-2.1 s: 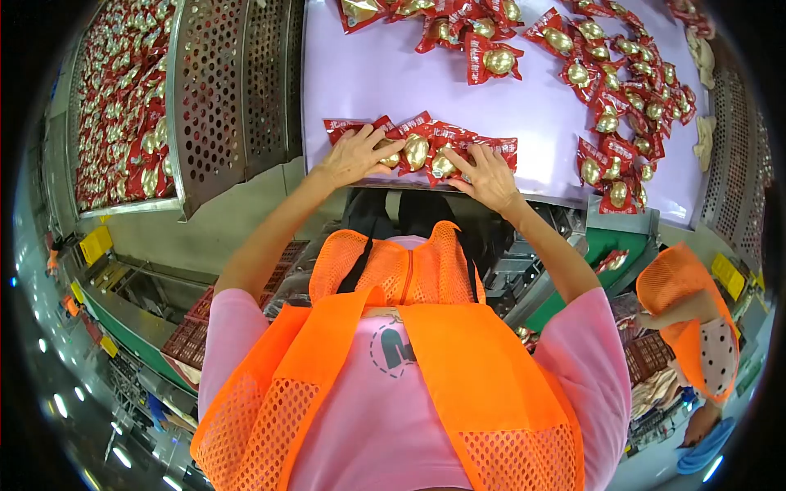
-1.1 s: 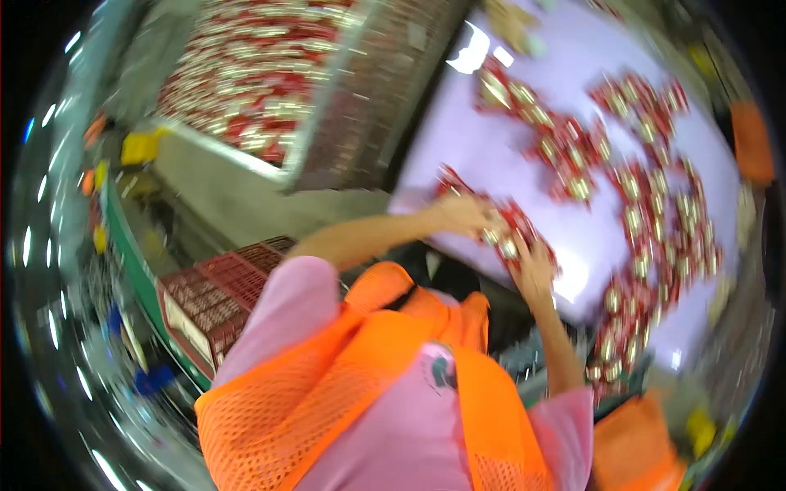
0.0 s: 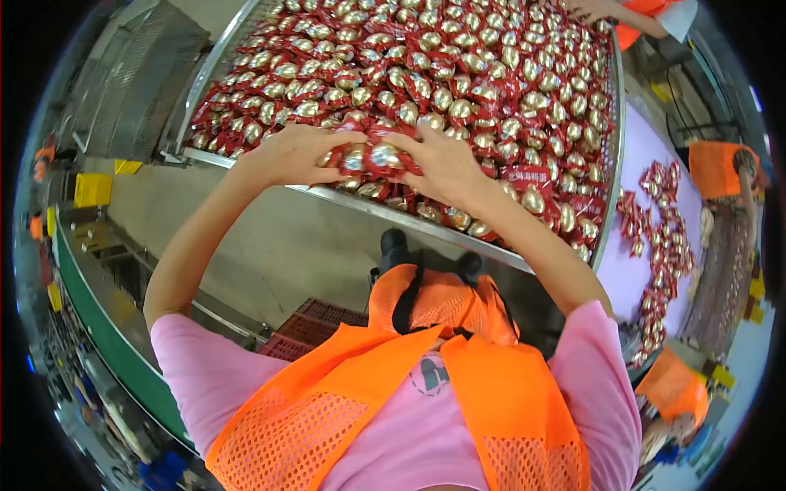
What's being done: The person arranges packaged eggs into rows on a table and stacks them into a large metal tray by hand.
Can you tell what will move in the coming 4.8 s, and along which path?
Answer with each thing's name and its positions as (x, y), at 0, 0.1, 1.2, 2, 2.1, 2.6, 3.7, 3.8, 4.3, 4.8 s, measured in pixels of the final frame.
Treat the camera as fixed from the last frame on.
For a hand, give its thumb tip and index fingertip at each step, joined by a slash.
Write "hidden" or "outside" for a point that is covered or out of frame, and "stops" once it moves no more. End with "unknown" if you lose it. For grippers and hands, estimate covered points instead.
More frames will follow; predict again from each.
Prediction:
row of red and gold egg packets: (368, 157) (358, 161) (365, 174) hidden hidden hidden hidden hidden hidden hidden
heap of red and gold egg packets: hidden hidden hidden (656, 328) (656, 328) (668, 320) (669, 292) (670, 281) (671, 238) (653, 240)
red packet with gold egg: hidden hidden hidden hidden hidden hidden hidden hidden (685, 280) (650, 293)
left hand: (344, 179)/(364, 141) (336, 179)/(358, 145) (330, 155)/(341, 127) (662, 271)/(677, 251) (667, 311)/(678, 306) (645, 324)/(650, 318) (654, 297)/(659, 295) (657, 276)/(663, 274) (667, 264)/(676, 262) (616, 291)/(624, 281)
right hand: (401, 178)/(389, 138) (389, 181)/(380, 144) (382, 234)/(397, 166) (645, 305)/(660, 303) (652, 342)/(661, 347) (656, 327)/(670, 328) (663, 310)/(671, 312) (667, 302)/(674, 305) (681, 259)/(682, 253) (643, 301)/(651, 292)

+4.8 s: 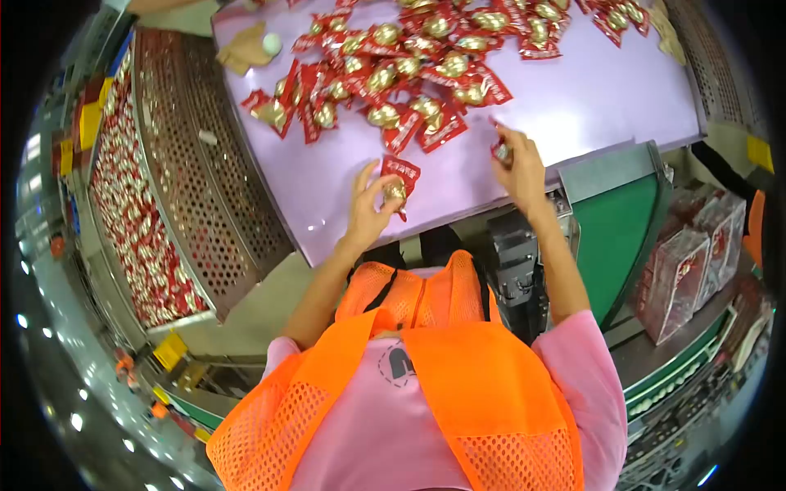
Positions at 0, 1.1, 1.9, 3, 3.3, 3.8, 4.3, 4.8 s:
row of red and gold egg packets: hidden hidden (400, 212) (386, 220) (390, 215) (386, 215) (394, 214) (397, 212)
red packet with gold egg: (395, 188) (376, 225) (376, 225) hidden hidden hidden hidden hidden
red packet with gold egg: (502, 152) (404, 213) (404, 213) hidden hidden hidden hidden hidden
red packet with gold egg: hidden hidden (553, 95) (445, 187) hidden hidden hidden hidden
left hand: (395, 200)/(394, 178) (337, 172)/(329, 158) (479, 110)/(478, 95) (345, 251)/(329, 225) (361, 242)/(347, 209) (341, 248)/(326, 226) (377, 242)/(371, 211) (382, 241)/(381, 209)
right hand: (495, 160)/(497, 134) (445, 144)/(436, 131) (556, 97)/(557, 85) (422, 241)/(403, 198) (421, 232)/(401, 198) (427, 237)/(407, 199) (414, 232)/(396, 203) (426, 228)/(404, 199)

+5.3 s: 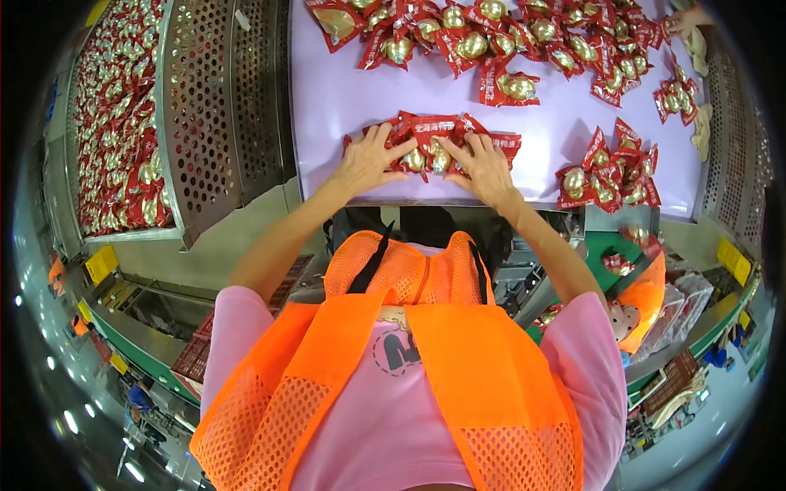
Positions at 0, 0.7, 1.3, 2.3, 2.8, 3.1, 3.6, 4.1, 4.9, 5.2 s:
row of red and gold egg packets: (426, 151) (383, 186) (78, 254) (88, 225) (87, 226) (83, 227) (88, 224) (89, 229) hidden hidden
left hand: (405, 169)/(417, 137) (359, 239)/(344, 179) (88, 268)/(74, 250) (89, 235)/(86, 216) (88, 245)/(83, 218) (77, 229)/(78, 212) (86, 232)/(81, 216) (84, 235)/(80, 227) (67, 230)/(65, 221) (74, 229)/(71, 225)
right hand: (448, 176)/(442, 138) (448, 225)/(421, 167) (86, 255)/(72, 244) (88, 237)/(87, 219) (92, 244)/(85, 218) (89, 245)/(81, 217) (89, 236)/(90, 223) (85, 226)/(81, 216) (86, 234)/(84, 221) (82, 236)/(82, 225)

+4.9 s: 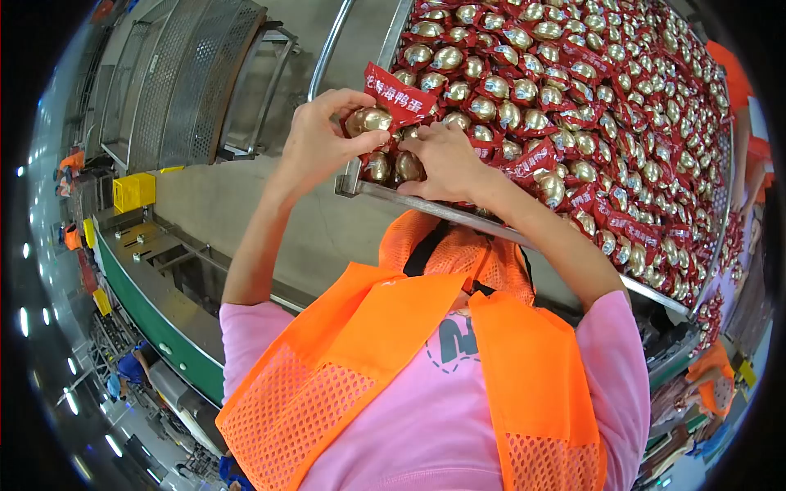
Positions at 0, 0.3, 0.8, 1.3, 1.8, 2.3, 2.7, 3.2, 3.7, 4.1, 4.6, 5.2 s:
red packet with gold egg: (375, 117) (387, 139) (401, 139) (397, 139) (388, 149) stops
red packet with gold egg: hidden hidden hidden hidden hidden hidden (556, 187) (555, 186) (566, 210) (557, 218) (560, 223) (569, 224)
left hand: (380, 135)/(371, 104) (398, 152)/(383, 131) (392, 162)/(401, 143) (392, 178)/(400, 150) (561, 216)/(576, 189) (615, 239)/(633, 207) (619, 272)/(632, 243) (546, 226)/(541, 205) (536, 217)/(523, 201) (534, 219)/(535, 186) (551, 250)/(574, 205) (563, 239)/(570, 207)
right hand: (411, 187)/(406, 151) (419, 189)/(408, 159) (417, 190)/(413, 161) (446, 204)/(434, 157) (559, 239)/(569, 219) (632, 245)/(645, 220) (630, 268)/(638, 242) (556, 216)/(564, 181) (565, 232)/(573, 201) (564, 240)/(565, 208) (555, 255)/(573, 208) (640, 251)/(657, 225)

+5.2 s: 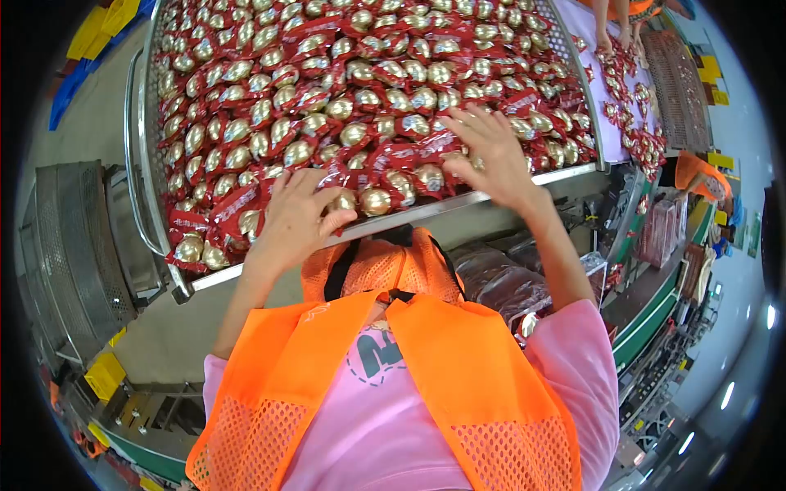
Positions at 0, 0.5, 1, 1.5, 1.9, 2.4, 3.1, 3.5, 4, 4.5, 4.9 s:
heap of red and gold egg packets: hidden hidden hidden hidden hidden (697, 165) (661, 157) (663, 135) (662, 123) (655, 119) (652, 111)
left hand: (344, 218)/(335, 185) (478, 190)/(468, 148) (529, 156)/(517, 116) (296, 190)/(270, 191) (274, 225)/(268, 211) (364, 47)/(326, 5) (648, 186)/(653, 180) (633, 127)/(638, 119) (638, 109)/(643, 100) (643, 132)/(649, 130) (630, 81)/(634, 71)
right hand: (446, 163)/(449, 122) (499, 169)/(493, 135) (543, 144)/(533, 121) (483, 204)/(460, 164) (456, 226)/(433, 185) (623, 142)/(623, 121) (644, 184)/(660, 182) (643, 125)/(648, 122) (662, 152)/(666, 150) (647, 151)/(653, 145) (648, 128)/(653, 121)

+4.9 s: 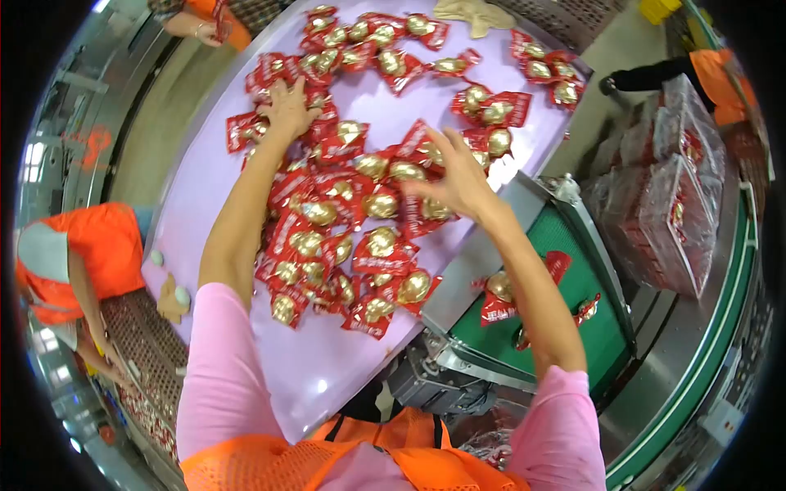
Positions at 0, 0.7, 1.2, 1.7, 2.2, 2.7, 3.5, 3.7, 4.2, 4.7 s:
heap of red and gold egg packets: (325, 196) (208, 238) (185, 273) (212, 274) (228, 269) stops
red packet with gold egg: hidden hidden hidden hidden (263, 331) (293, 398) hidden hidden hidden hidden
red packet with gold egg: hidden hidden hidden hidden (282, 385) (282, 398) (282, 398) (282, 397) (295, 394) (315, 403)
red packet with gold egg: hidden hidden hidden hidden hidden hidden (307, 396) (307, 396) (328, 386) (321, 397)
left hand: (323, 109)/(307, 81) (241, 246)/(231, 212) (261, 300)/(248, 273) (309, 342)/(295, 319) (287, 387)/(272, 372) (255, 355)/(241, 340) (250, 394)/(243, 387) (278, 407)/(277, 402) (305, 409)/(290, 407) (322, 412)/(304, 401)
right hand: (406, 198)/(426, 131) (256, 250)/(251, 205) (379, 158)/(394, 111) (261, 253)/(263, 208) (258, 345)/(264, 316) (309, 415)/(291, 382) (466, 476)/(470, 473) (370, 454)/(360, 450) (329, 399)/(329, 381) (319, 408)/(319, 390)

